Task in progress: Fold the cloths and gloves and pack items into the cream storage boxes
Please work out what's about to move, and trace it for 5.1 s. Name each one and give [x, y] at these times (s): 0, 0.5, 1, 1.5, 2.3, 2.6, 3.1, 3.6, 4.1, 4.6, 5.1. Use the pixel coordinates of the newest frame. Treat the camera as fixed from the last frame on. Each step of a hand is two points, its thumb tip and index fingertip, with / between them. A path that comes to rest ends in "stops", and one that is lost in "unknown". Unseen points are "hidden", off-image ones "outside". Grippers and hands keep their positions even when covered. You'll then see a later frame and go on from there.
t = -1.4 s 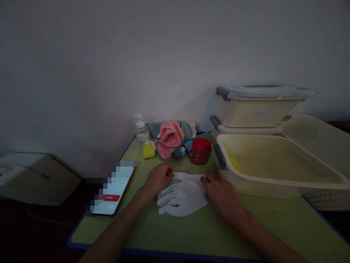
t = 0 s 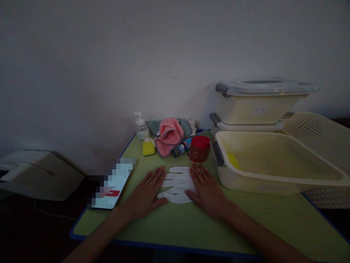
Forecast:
white glove: [180, 185] [181, 185] [180, 185] [184, 191] stops
white glove: hidden hidden hidden hidden hidden hidden [180, 117] [177, 109] [196, 130] [186, 178] [179, 177]
left hand: [166, 198]/[166, 173] [159, 196]/[168, 193] [162, 205]/[166, 204] [159, 215]/[168, 204] [169, 127]/[169, 125] [174, 130]/[173, 128] [169, 132]/[175, 126] [173, 105]/[175, 101] [192, 120]/[189, 113] [180, 177]/[180, 163] [160, 176]/[164, 174]

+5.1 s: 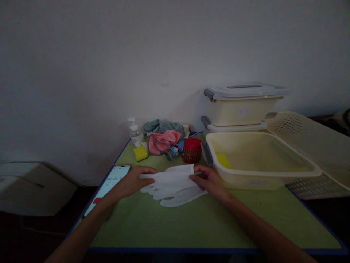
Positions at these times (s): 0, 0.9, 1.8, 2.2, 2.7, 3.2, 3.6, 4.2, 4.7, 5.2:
white glove: [172, 178] [178, 183] [178, 187] [176, 189] [178, 191] [177, 188] [178, 187] [176, 190] [171, 183] [172, 183]
left hand: [154, 179]/[158, 177] [155, 187]/[161, 188] [158, 191]/[163, 189] [148, 176]/[146, 181] [161, 184]/[159, 181] [160, 193]/[160, 172] [161, 194]/[164, 181] [155, 192]/[160, 187] [191, 208]/[187, 199] [195, 207]/[193, 200]
right hand: [188, 176]/[191, 176] [196, 178]/[188, 178] [200, 186]/[187, 184] [202, 189]/[188, 187] [195, 180]/[192, 168] [198, 181]/[189, 174] [198, 178]/[189, 169] [195, 184]/[189, 176] [202, 183]/[192, 174] [202, 182]/[195, 183]

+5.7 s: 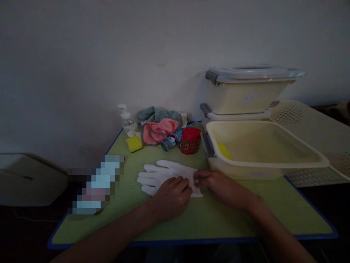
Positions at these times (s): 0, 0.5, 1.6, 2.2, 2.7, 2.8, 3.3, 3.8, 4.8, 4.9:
white glove: [168, 174] [172, 174] [171, 174] [172, 174] [170, 175] [171, 175] [175, 183] [172, 182] stops
left hand: [188, 193]/[188, 195] [195, 187]/[195, 192] [195, 192]/[194, 194] [194, 193]/[195, 197] [183, 185]/[187, 172] [186, 192]/[188, 171] [171, 177]/[175, 171] [149, 177]/[149, 178] [152, 171]/[150, 172] [153, 170]/[151, 172]
right hand: [207, 184]/[197, 193] [211, 187]/[200, 198] [209, 179]/[197, 186] [209, 179]/[199, 186] [195, 176]/[181, 168] [195, 176]/[181, 166] [187, 176]/[177, 166] [182, 182]/[177, 168] [181, 185]/[176, 169] [181, 185]/[177, 169]

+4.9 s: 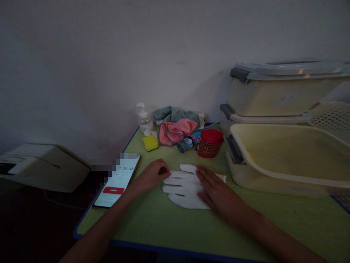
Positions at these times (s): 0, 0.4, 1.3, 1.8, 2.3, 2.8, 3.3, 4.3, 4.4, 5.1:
left hand: [169, 172]/[167, 174] [165, 171]/[166, 171] [167, 187]/[165, 188] [170, 193]/[170, 194] [169, 194]/[172, 196] [172, 184]/[173, 184] [182, 166]/[182, 167] [182, 161]/[185, 161] [182, 161]/[185, 162] [196, 187]/[196, 167]

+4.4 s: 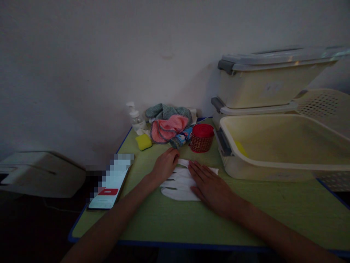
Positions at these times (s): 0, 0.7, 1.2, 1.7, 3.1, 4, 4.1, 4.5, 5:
white glove: [185, 181] [188, 179] [188, 179] [188, 179] [190, 191] [190, 194] [189, 193] [189, 193] [188, 190]
left hand: [176, 157]/[179, 158] [190, 182]/[189, 162] [188, 187]/[187, 165] [188, 189]/[183, 165] [176, 171]/[179, 172] [166, 180]/[179, 188] [166, 180]/[180, 187] [176, 180]/[178, 176] [178, 184]/[178, 175]
right hand: [192, 186]/[187, 167] [191, 185]/[189, 166] [192, 191]/[189, 168] [191, 199]/[186, 170] [195, 174]/[193, 175] [200, 178]/[198, 187] [201, 179]/[198, 188] [200, 179]/[197, 187] [197, 173]/[192, 178]

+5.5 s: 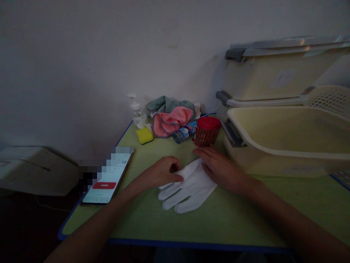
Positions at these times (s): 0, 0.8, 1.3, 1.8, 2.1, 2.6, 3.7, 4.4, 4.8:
white glove: [189, 185] [188, 174] [186, 177] [187, 182] [187, 184] [187, 183] [185, 182] [181, 175] [180, 175]
left hand: [181, 178]/[178, 173] [177, 167]/[174, 164] [178, 172]/[180, 157] [181, 176]/[180, 168] [184, 173]/[181, 167] [178, 176]/[174, 176] [180, 173]/[180, 166] [178, 171]/[180, 160] [178, 174]/[179, 165]
right hand: [204, 163]/[192, 154] [206, 158]/[201, 150] [205, 169]/[205, 149] [207, 172]/[202, 150] [206, 168]/[195, 149] [203, 167]/[190, 162] [204, 166]/[194, 153] [197, 170]/[197, 142] [191, 174]/[198, 144]

